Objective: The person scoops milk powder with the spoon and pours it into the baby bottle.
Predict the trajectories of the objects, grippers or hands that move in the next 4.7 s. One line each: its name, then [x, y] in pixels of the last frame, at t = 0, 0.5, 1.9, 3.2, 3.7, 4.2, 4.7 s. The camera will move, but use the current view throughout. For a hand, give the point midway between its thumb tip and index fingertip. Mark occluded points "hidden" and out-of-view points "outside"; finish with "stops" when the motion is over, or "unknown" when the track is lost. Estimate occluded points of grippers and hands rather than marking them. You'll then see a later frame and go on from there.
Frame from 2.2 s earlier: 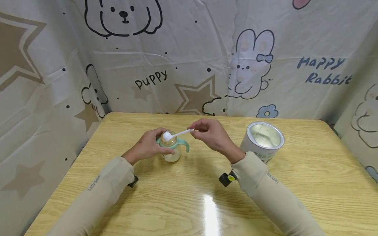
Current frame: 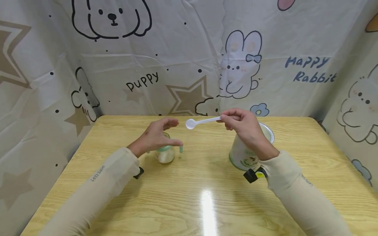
white plastic measuring spoon: [203, 121] [215, 120] [255, 122] [265, 126] [261, 132] [254, 136] [254, 136]
left hand: [181, 132] [189, 131] [226, 132] [246, 136] stops
right hand: [219, 116] [231, 116] [272, 119] [279, 122] [269, 129] [256, 134] [254, 133]

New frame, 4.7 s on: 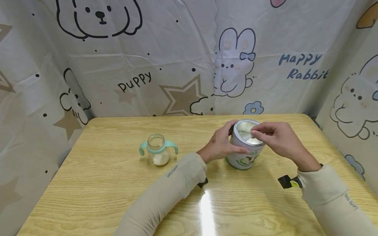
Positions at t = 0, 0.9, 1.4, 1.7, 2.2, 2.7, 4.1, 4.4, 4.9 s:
white plastic measuring spoon: [249, 136] [259, 130] [259, 132] [260, 129] [260, 125] [258, 122] [235, 118] [230, 118] [221, 118]
left hand: [242, 134] [243, 135] [243, 134] [243, 135] [234, 132] [226, 130] [197, 123] [191, 123] [180, 124]
right hand: [250, 132] [274, 125] [275, 126] [275, 124] [276, 122] [273, 118] [250, 113] [245, 113] [236, 112]

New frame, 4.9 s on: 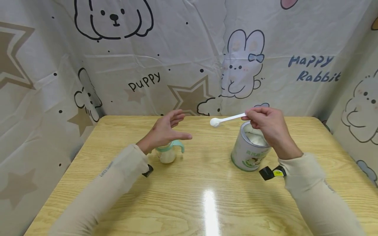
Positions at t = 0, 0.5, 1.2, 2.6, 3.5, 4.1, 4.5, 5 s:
white plastic measuring spoon: [228, 119] [218, 119] [205, 122] [179, 128] [173, 133] [175, 133] [180, 131] [188, 128]
left hand: [187, 123] [179, 129] [170, 138] [169, 141] [169, 141] [169, 141] [169, 139] [170, 134]
right hand: [244, 113] [233, 112] [220, 115] [194, 120] [185, 130] [189, 128] [195, 124] [204, 121]

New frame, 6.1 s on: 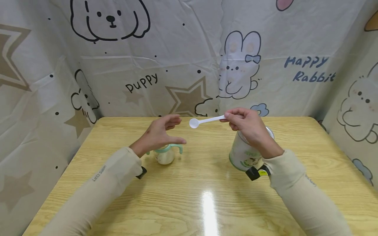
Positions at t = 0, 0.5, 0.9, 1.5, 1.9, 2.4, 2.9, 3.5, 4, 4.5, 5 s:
white plastic measuring spoon: [207, 120] [218, 118] [225, 118] [236, 119] [244, 120] [255, 119] [264, 120] [256, 130] [264, 139] [260, 139] [264, 130]
left hand: [183, 129] [191, 128] [197, 129] [208, 130] [217, 131] [224, 133] [233, 135] [244, 134] [248, 132] stops
right hand: [223, 115] [234, 113] [241, 114] [252, 115] [260, 117] [271, 115] [279, 115] [263, 128] [262, 134] [260, 131] [276, 119]

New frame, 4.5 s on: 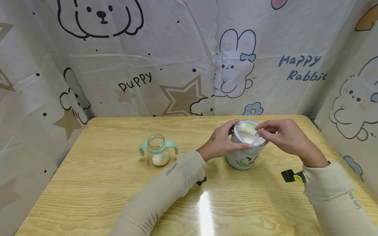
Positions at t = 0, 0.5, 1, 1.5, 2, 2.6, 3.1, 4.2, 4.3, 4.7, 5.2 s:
white plastic measuring spoon: [256, 138] [260, 130] [260, 130] [260, 127] [260, 122] [254, 119] [246, 119] [222, 118] [219, 119] [209, 121] [197, 123]
left hand: [244, 132] [243, 132] [243, 132] [241, 133] [233, 130] [218, 126] [206, 123] [184, 123] [181, 122] [170, 126] [162, 134]
right hand: [256, 130] [271, 118] [272, 121] [273, 117] [275, 115] [268, 113] [260, 112] [237, 111] [234, 111] [224, 113] [212, 115]

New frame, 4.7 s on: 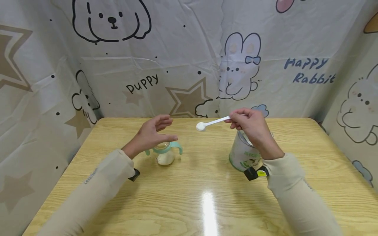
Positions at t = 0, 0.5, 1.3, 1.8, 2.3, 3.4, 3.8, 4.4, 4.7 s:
white plastic measuring spoon: [213, 122] [201, 124] [188, 125] [178, 128] [173, 131] [173, 135] [174, 132] [188, 127] [197, 126]
left hand: [175, 126] [167, 135] [166, 141] [166, 142] [166, 142] [166, 142] [166, 141] [171, 134] [176, 131]
right hand: [228, 115] [216, 117] [202, 119] [193, 121] [187, 125] [186, 133] [188, 129] [202, 121] [211, 121]

